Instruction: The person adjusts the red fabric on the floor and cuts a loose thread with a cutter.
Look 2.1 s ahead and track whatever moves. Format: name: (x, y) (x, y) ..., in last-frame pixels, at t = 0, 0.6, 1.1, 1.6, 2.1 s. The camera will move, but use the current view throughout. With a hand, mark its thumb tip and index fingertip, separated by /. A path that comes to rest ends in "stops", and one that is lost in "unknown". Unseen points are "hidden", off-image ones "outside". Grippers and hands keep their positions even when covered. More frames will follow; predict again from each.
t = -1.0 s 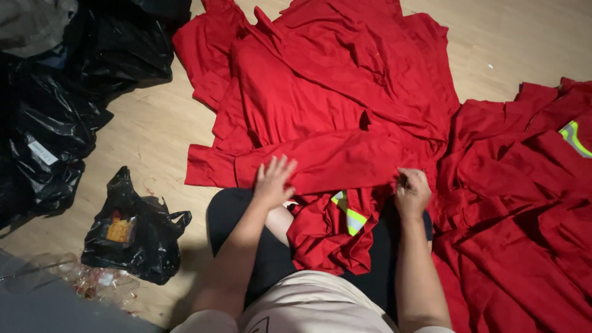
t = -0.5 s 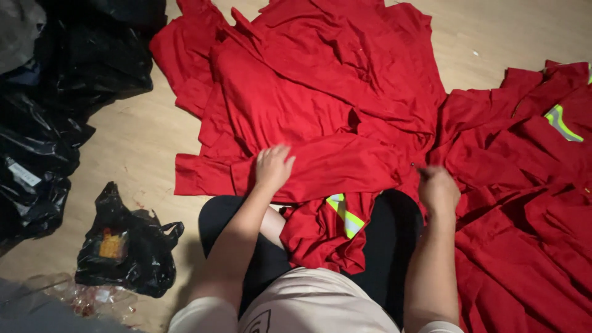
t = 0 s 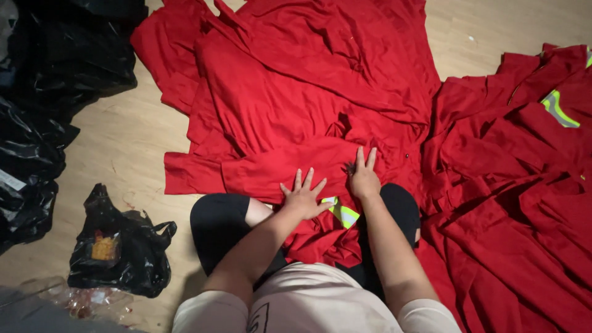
red work jacket with reflective stripe: (310, 180) (315, 184) (320, 182) (326, 180) (324, 199)
small dark thread cutter: (351, 170) (349, 176) (349, 172) (351, 177) (336, 233)
left hand: (332, 204)/(325, 182) (341, 155)/(339, 141) (335, 132)/(333, 132) (355, 133)/(354, 134) (331, 148)/(331, 147)
right hand: (349, 170)/(360, 150) (350, 176)/(361, 151) (349, 175)/(360, 150) (352, 181)/(354, 169) (338, 232)/(334, 228)

